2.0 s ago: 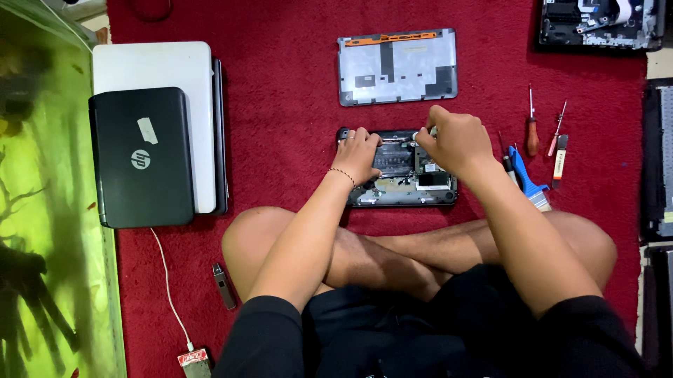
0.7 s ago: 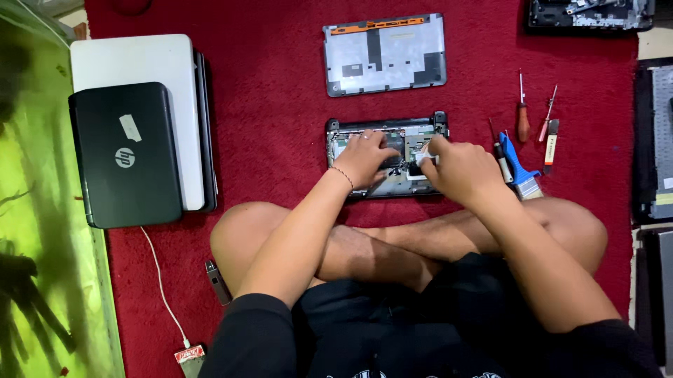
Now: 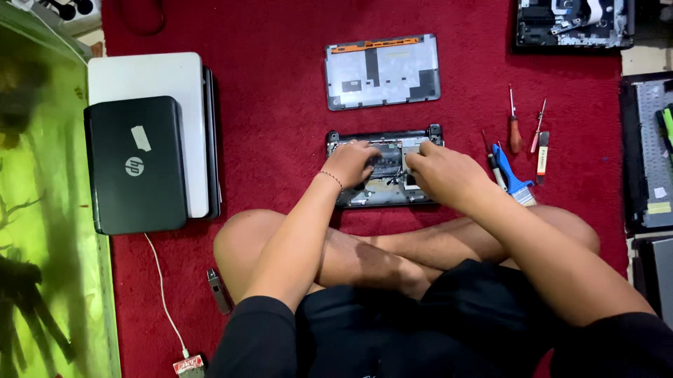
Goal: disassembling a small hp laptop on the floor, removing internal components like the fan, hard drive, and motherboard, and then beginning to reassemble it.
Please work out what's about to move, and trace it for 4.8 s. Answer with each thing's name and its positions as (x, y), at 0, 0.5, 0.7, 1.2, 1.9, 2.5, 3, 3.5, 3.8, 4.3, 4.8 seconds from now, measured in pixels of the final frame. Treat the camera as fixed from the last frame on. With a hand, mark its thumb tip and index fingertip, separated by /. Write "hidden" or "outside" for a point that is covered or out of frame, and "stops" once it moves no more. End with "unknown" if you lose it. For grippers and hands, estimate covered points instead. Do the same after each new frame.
silver and black precision screwdriver: (411, 165) (412, 166) (411, 167) (408, 166) (407, 168) (409, 167) (410, 167) (412, 168) (416, 168) (451, 160) (454, 160)
left hand: (371, 169)/(377, 156) (369, 164)/(374, 150) (370, 164)/(375, 150) (369, 163)/(373, 149) (365, 161)/(368, 149) (364, 167)/(367, 153) (367, 170)/(371, 152) (372, 173)/(377, 158) (372, 171)/(377, 157) (382, 172)/(386, 150) (387, 168)/(390, 163)
right hand: (413, 168)/(414, 163) (416, 170)/(421, 161) (418, 177)/(412, 157) (419, 168)/(415, 158) (412, 177)/(406, 154) (414, 178)/(413, 158) (419, 179)/(410, 154) (424, 176)/(421, 163) (424, 173)/(421, 158) (442, 169)/(449, 158) (442, 166)/(449, 154)

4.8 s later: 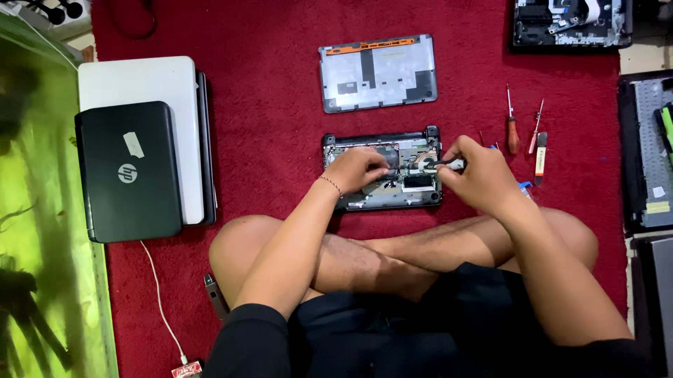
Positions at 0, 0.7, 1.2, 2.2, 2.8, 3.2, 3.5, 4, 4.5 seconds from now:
silver and black precision screwdriver: (452, 165) (441, 172) (441, 173) (412, 172) (431, 168) (446, 168) (457, 166) (462, 171) (469, 159)
left hand: (385, 172)/(388, 168) (382, 186)/(397, 170) (380, 184)/(396, 171) (384, 186)/(395, 171) (398, 178)/(397, 170) (389, 169)/(386, 170) (394, 176)/(391, 170) (400, 175)/(398, 175) (404, 170)/(398, 168)
right hand: (440, 171)/(448, 159) (434, 180)/(442, 169) (436, 179)/(442, 169) (422, 177)/(419, 162) (428, 175)/(436, 169) (437, 172)/(444, 164) (446, 169)/(453, 161) (464, 170)/(468, 167) (471, 159)/(475, 159)

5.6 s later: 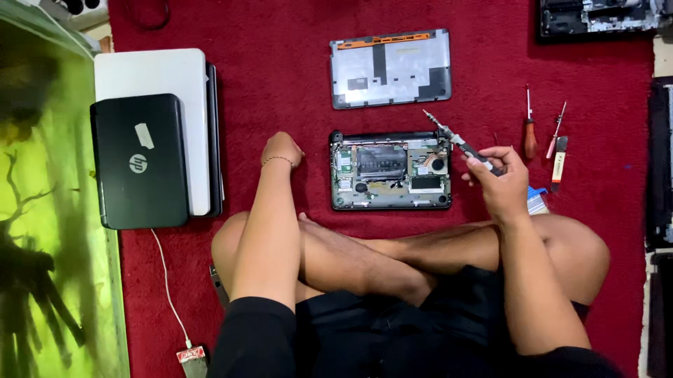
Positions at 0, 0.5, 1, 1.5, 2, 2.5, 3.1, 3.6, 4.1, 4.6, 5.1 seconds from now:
silver and black precision screwdriver: (465, 147) (446, 173) (392, 171) (389, 167) (362, 165) (335, 164) (333, 166) (335, 165) (339, 163) (343, 158) (351, 158)
left hand: (299, 153)/(300, 154) (303, 165)/(298, 166) (342, 213)/(333, 206) (344, 215)/(335, 205) (344, 199)/(330, 192) (346, 175)/(341, 159) (347, 176)/(344, 155) (345, 172)/(346, 156) (339, 170)/(344, 162) (344, 169)/(350, 164) (348, 171)/(353, 167)
right hand: (472, 159)/(484, 151) (438, 173)/(448, 160) (386, 174)/(391, 167) (384, 171)/(392, 164) (360, 168)/(357, 158) (348, 162)/(344, 157) (339, 176)/(332, 146) (350, 172)/(334, 151) (352, 170)/(344, 153) (355, 164)/(349, 149) (359, 163)/(357, 148)

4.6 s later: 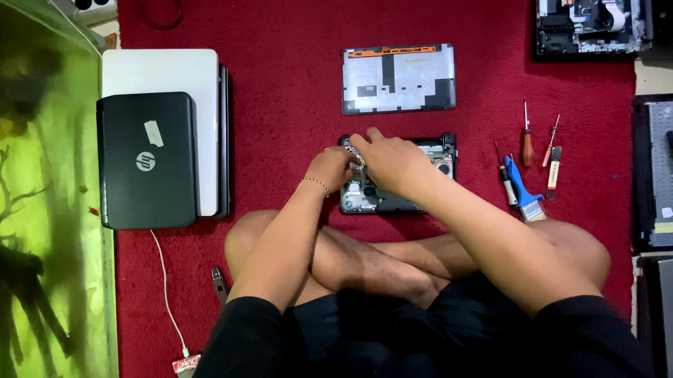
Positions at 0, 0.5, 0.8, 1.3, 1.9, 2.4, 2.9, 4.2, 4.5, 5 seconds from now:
silver and black precision screwdriver: (356, 156) (364, 156) (370, 159) (379, 160) (392, 162) (409, 164) (489, 142) (472, 169) stops
left hand: (352, 170)/(357, 164) (356, 171)/(361, 167) (356, 172)/(362, 167) (358, 170)/(362, 167) (364, 167)/(362, 167) (361, 161)/(359, 159) (326, 152)/(324, 150) (331, 173)/(321, 143) (312, 183)/(300, 146) (307, 179)/(287, 148)
right hand: (370, 162)/(364, 147) (373, 161)/(370, 146) (377, 163)/(375, 152) (381, 163)/(384, 156) (389, 162)/(395, 159) (412, 168)/(417, 161) (488, 152)/(494, 146) (568, 263)/(578, 211) (519, 226)/(536, 180) (575, 256)/(592, 204)

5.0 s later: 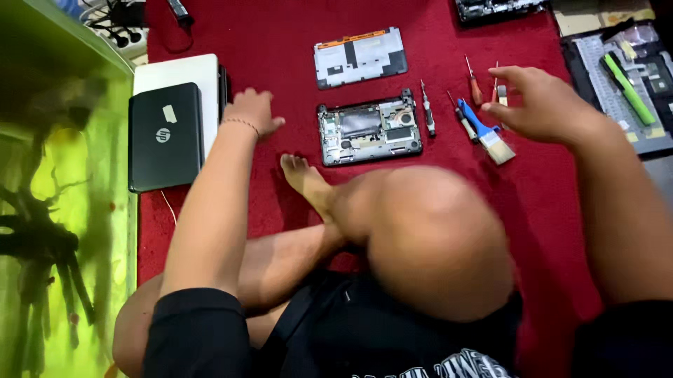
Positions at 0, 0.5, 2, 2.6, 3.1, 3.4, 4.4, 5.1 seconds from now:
2.5-inch hard drive in bracket: (361, 123) (361, 123) (361, 123) (361, 123) (361, 123) (361, 123) (363, 123) (271, 150)
left hand: (285, 124)/(267, 104) (299, 118)/(282, 93) (334, 151)/(324, 148) (353, 151)/(351, 136) (360, 152)/(359, 145) (360, 153)/(357, 146) (367, 134)/(368, 126) (263, 144)/(265, 150)
right hand: (485, 111)/(490, 73) (530, 111)/(528, 74) (410, 137)/(416, 122) (381, 145)/(384, 136) (382, 150)/(379, 147) (376, 149)/(382, 146) (391, 119)/(390, 116) (439, 112)/(440, 102)

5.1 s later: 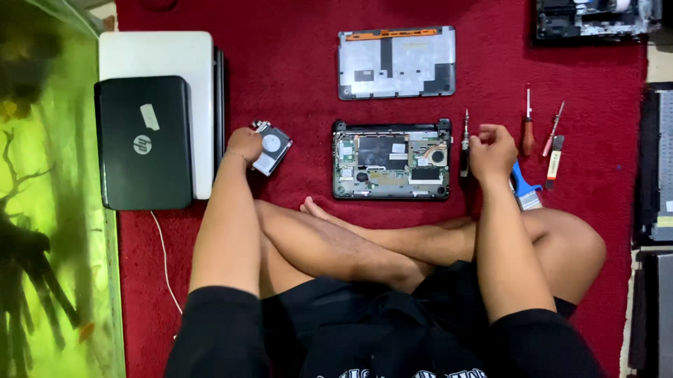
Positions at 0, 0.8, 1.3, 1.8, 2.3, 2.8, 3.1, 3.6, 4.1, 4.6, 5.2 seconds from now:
silver and black precision screwdriver: (465, 145) (465, 124) (444, 129) (447, 145) (446, 165) (432, 145) (433, 146) (427, 148) (429, 148) (432, 151) (445, 147)
left hand: (262, 136)/(264, 141) (312, 148)/(308, 142) (315, 138)/(313, 137) (323, 139)/(319, 135) (315, 144)/(305, 142) (313, 143)/(306, 142) (316, 143)/(308, 142) (363, 151)/(364, 143) (374, 151)/(374, 144) (381, 151)/(382, 141) (386, 141)/(383, 134)
right hand: (476, 139)/(482, 129) (468, 133)/(471, 126) (452, 145)/(459, 132) (454, 157)/(462, 145) (449, 170)/(454, 164) (432, 148)/(436, 144) (430, 152)/(435, 146) (427, 152)/(431, 147) (428, 154)/(433, 148) (432, 157)/(435, 152) (443, 150)/(448, 146)

